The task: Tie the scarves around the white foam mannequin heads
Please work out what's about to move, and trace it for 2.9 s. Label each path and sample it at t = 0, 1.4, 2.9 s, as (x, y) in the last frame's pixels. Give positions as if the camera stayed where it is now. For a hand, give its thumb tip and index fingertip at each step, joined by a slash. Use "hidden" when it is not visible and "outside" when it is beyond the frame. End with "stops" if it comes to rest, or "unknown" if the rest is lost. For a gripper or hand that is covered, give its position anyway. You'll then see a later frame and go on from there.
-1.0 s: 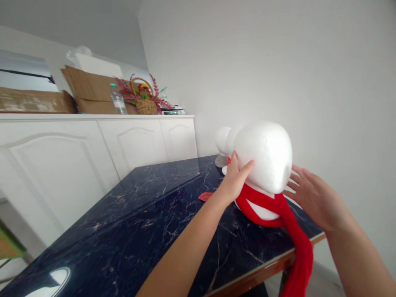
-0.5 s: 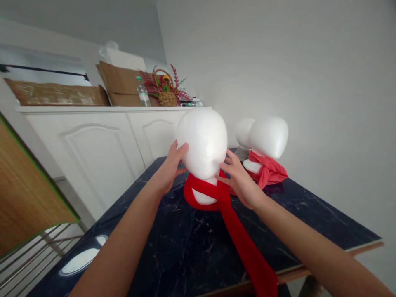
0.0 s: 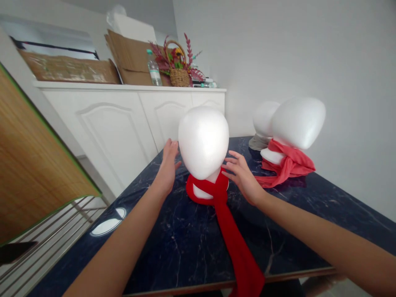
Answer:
deep red scarf: (220, 202) (223, 209) (181, 218)
left hand: (173, 144)/(177, 141) (210, 201)/(215, 198) (179, 211)/(187, 211)
right hand: (228, 164)/(230, 154) (226, 185)/(228, 188) (204, 214)/(203, 201)

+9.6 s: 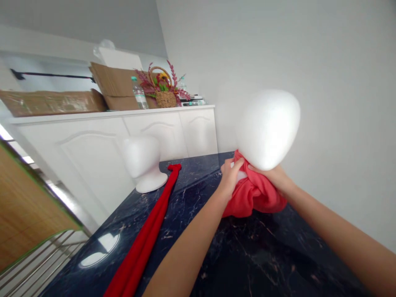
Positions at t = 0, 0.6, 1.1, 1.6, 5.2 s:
white foam mannequin head: (266, 134) (231, 125) (214, 170) (212, 170) (88, 198)
coral pink scarf: (255, 193) (215, 230) (224, 242) (228, 240) (222, 216)
right hand: (249, 166)/(256, 145) (205, 179)/(210, 157) (206, 205)/(224, 183) (213, 207)/(225, 176) (227, 201)/(223, 197)

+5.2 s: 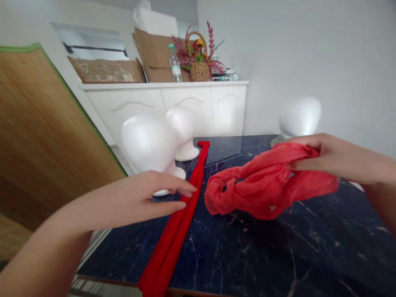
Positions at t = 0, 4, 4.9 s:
white foam mannequin head: (299, 120) (299, 120) (310, 108)
coral pink scarf: (269, 183) (176, 198) (176, 198)
left hand: (178, 207)/(192, 191) (252, 240)/(255, 228) unknown
right hand: (287, 167)/(281, 164) (343, 112)/(359, 104) unknown

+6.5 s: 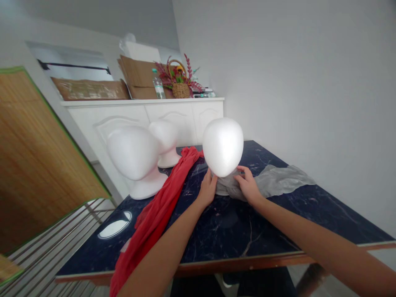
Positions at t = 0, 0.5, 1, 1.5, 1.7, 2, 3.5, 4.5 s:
white foam mannequin head: (223, 150) (222, 150) (222, 150) (222, 150) (222, 150) (222, 150) (222, 150) (183, 104)
gray scarf: (260, 183) (257, 186) (251, 185) (243, 194) (243, 197) (235, 196) (238, 189) (228, 203)
left hand: (216, 174)/(215, 167) (228, 196)/(237, 184) (223, 189)/(226, 189) (213, 195)/(215, 197) (210, 194)/(212, 195) (211, 193)/(216, 193) (186, 181)/(188, 181) (193, 162)/(176, 142)
right hand: (236, 176)/(237, 168) (235, 176)/(237, 180) (237, 171)/(239, 172) (241, 163)/(242, 163) (240, 165)/(241, 165) (240, 184)/(238, 181) (267, 172)/(262, 173) (209, 164)/(202, 148)

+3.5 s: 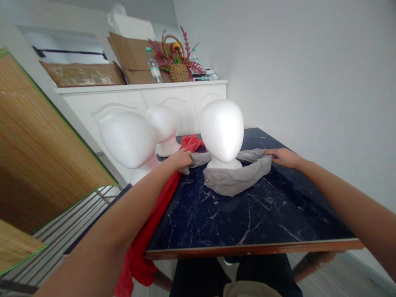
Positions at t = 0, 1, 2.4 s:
white foam mannequin head: (222, 135) (170, 78) (46, 190)
gray scarf: (238, 177) (222, 191) (240, 176)
left hand: (185, 168)/(186, 168) (185, 148)/(167, 125) (75, 264)/(86, 259)
right hand: (270, 160)/(264, 161) (201, 148)/(194, 131) (203, 170)/(200, 155)

